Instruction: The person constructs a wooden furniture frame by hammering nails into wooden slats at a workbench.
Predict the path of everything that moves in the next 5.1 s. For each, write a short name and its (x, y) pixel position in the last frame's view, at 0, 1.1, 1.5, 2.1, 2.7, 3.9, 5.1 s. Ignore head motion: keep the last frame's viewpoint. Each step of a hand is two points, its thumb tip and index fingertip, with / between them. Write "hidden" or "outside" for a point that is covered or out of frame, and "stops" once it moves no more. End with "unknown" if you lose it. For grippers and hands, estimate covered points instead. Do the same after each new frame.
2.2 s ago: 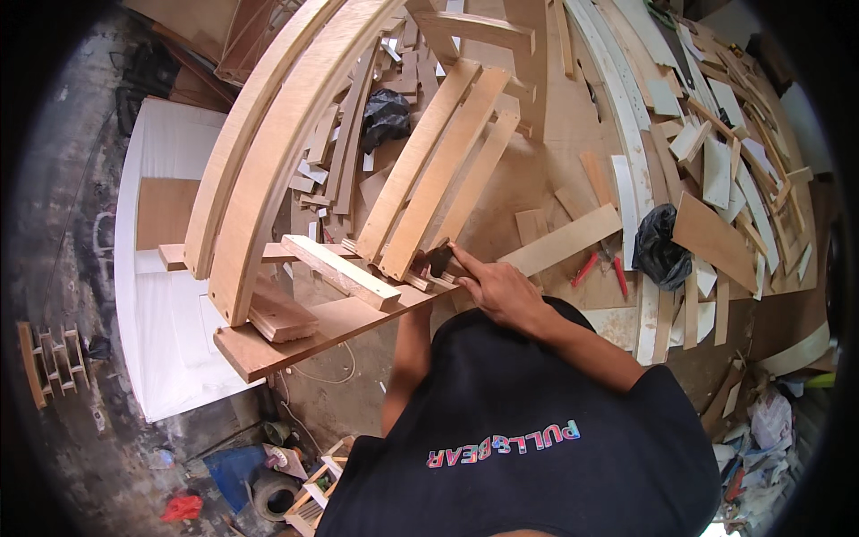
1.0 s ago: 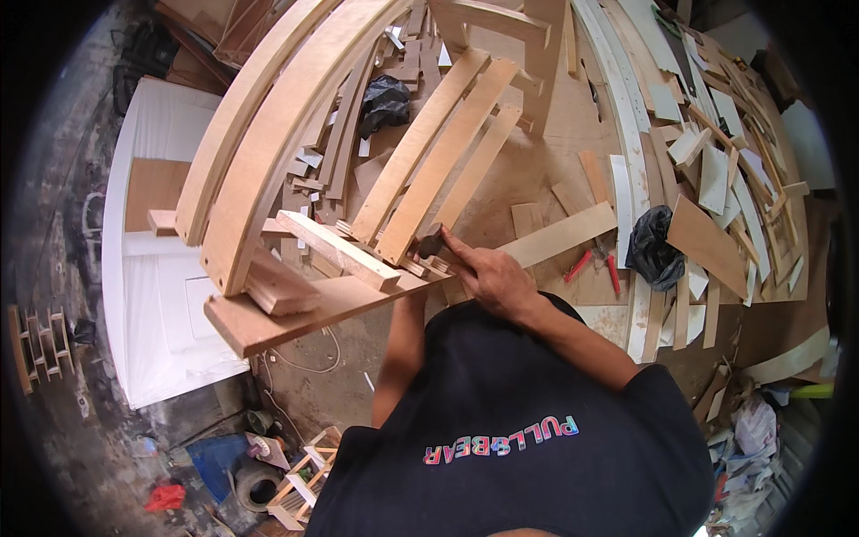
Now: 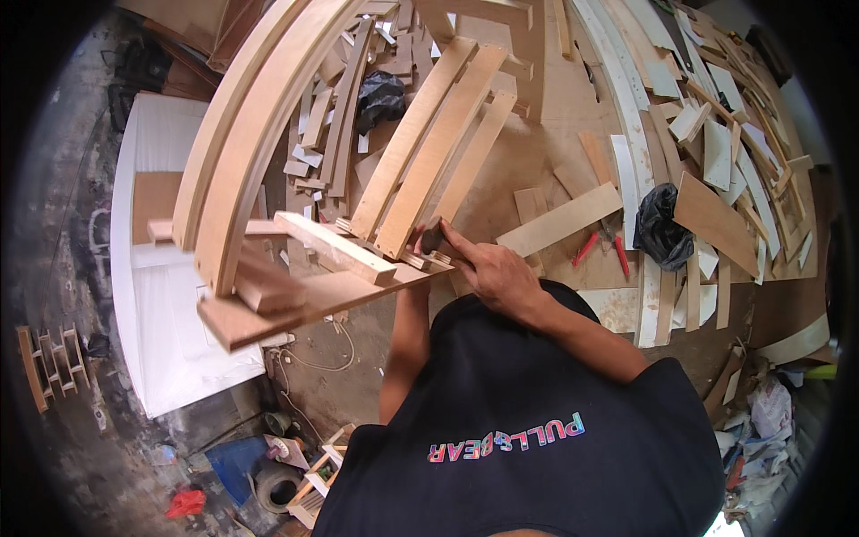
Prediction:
claw hammer with wooden handle: (442, 243) (483, 210) (493, 242) (485, 246) (452, 253) (458, 251) (459, 266)
left hand: (379, 240)/(405, 216) (179, 405)/(132, 268) (176, 341)/(185, 257) (198, 361)/(226, 249) (217, 314)/(248, 273) (221, 322)/(252, 280) (220, 324)/(249, 287)
right hand: (458, 260)/(444, 217) (491, 235)/(491, 208) (504, 275)/(500, 247) (513, 278)/(517, 274) (491, 288)/(477, 244) (494, 281)/(480, 245) (493, 297)/(477, 264)

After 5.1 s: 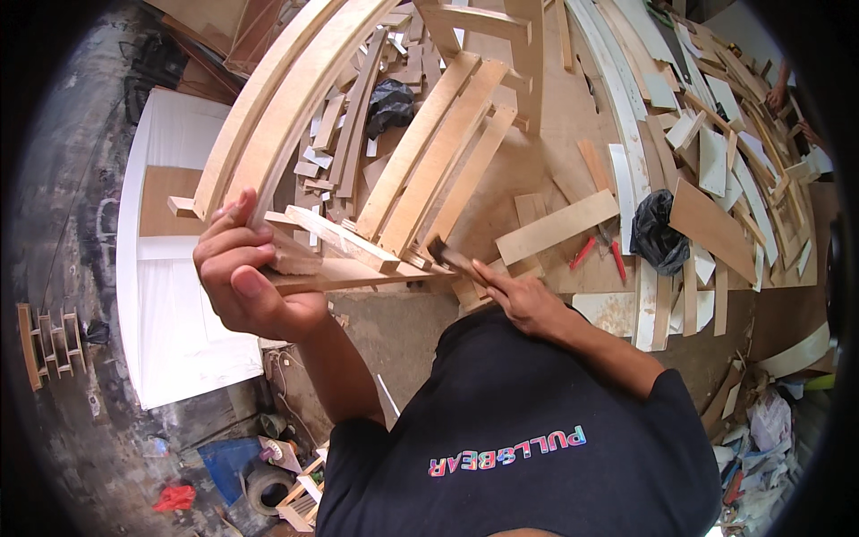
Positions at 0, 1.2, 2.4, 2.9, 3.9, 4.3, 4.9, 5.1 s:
claw hammer with wooden handle: (458, 262) (475, 220) (451, 252) (452, 237) (451, 251) (451, 250) (450, 259) (438, 257)
left hand: (235, 272)/(264, 248) (247, 355)/(185, 307) (374, 261)/(387, 247) (364, 262)/(385, 245) (362, 265)/(385, 245) (361, 264)/(384, 243) (362, 258)/(387, 234) (362, 257)/(387, 234)
right hand: (489, 293)/(474, 260) (500, 260)/(496, 246) (486, 267)/(472, 233) (482, 269)/(471, 234) (486, 267)/(475, 231) (484, 281)/(470, 242) (474, 275)/(472, 252) (453, 274)/(442, 241)

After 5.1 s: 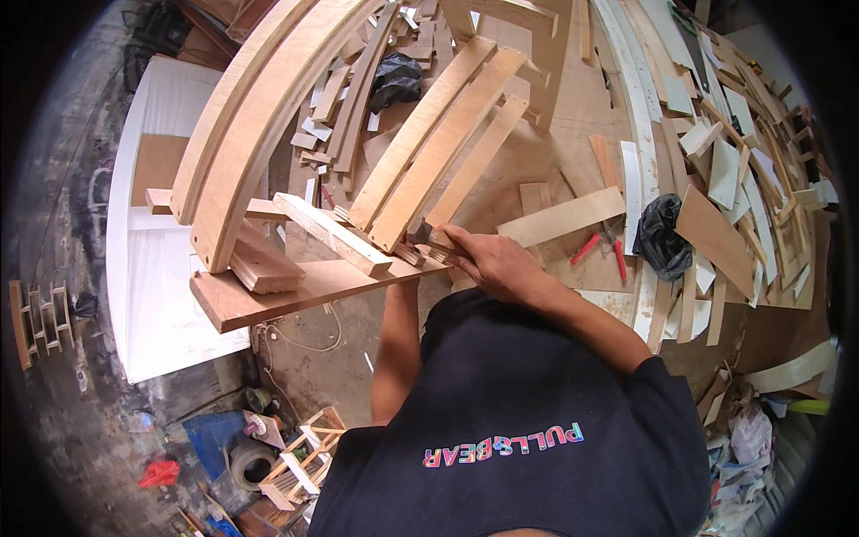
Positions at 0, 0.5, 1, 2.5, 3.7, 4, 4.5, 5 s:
claw hammer with wooden handle: (440, 242) (441, 242) (445, 233) (461, 207) (454, 199) (473, 181) (465, 212) (438, 234)
left hand: (359, 235)/(386, 212) (361, 233)/(390, 207) (358, 229)/(389, 202) (345, 241)/(379, 210) (337, 245)/(374, 210) stops
right hand: (455, 261)/(447, 225) (461, 263)/(447, 217) (463, 251)/(455, 204) (465, 225)/(481, 241) (461, 224)/(474, 236) (472, 204)/(480, 223) (476, 229)/(488, 228) (452, 251)/(456, 230)

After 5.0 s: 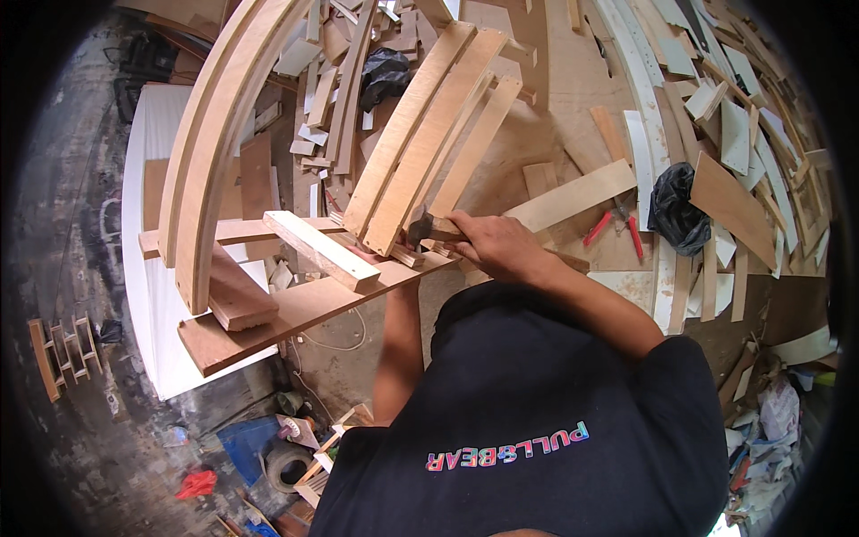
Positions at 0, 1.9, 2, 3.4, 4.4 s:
left hand: (343, 248)/(371, 210) (365, 234)/(390, 199) (365, 234)/(390, 200) (373, 239)/(392, 225) (386, 242)/(391, 215)
right hand: (453, 246)/(456, 223) (445, 257)/(443, 223) (448, 257)/(446, 224) (456, 238)/(470, 237) (446, 243)/(452, 228)

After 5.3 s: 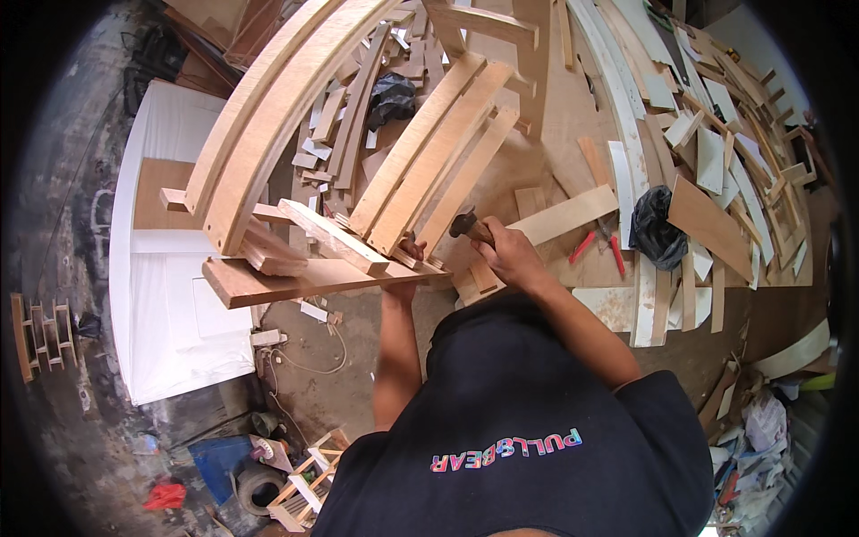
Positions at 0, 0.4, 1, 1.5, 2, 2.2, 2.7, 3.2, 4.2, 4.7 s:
claw hammer with wooden handle: (475, 230) (500, 213) (520, 227) (518, 215) (500, 241) (480, 250) (402, 230) (391, 233) (413, 241) (405, 246)
left hand: (375, 246)/(404, 231) (380, 249)/(400, 232) (374, 253)/(381, 238) (395, 227)/(403, 219) (402, 229)/(410, 223) (408, 224)/(411, 220) (376, 240)/(402, 228) (361, 244)/(399, 227) (196, 242)/(245, 185) (196, 239)/(241, 185)
right hand: (477, 242)/(484, 226) (510, 229)/(503, 210) (471, 237)/(469, 216) (535, 237)/(548, 227) (494, 281)/(514, 260) (488, 270)/(490, 235) (467, 260)/(449, 233) (460, 250)/(435, 228) (457, 266)/(451, 247) (451, 272)/(452, 257)

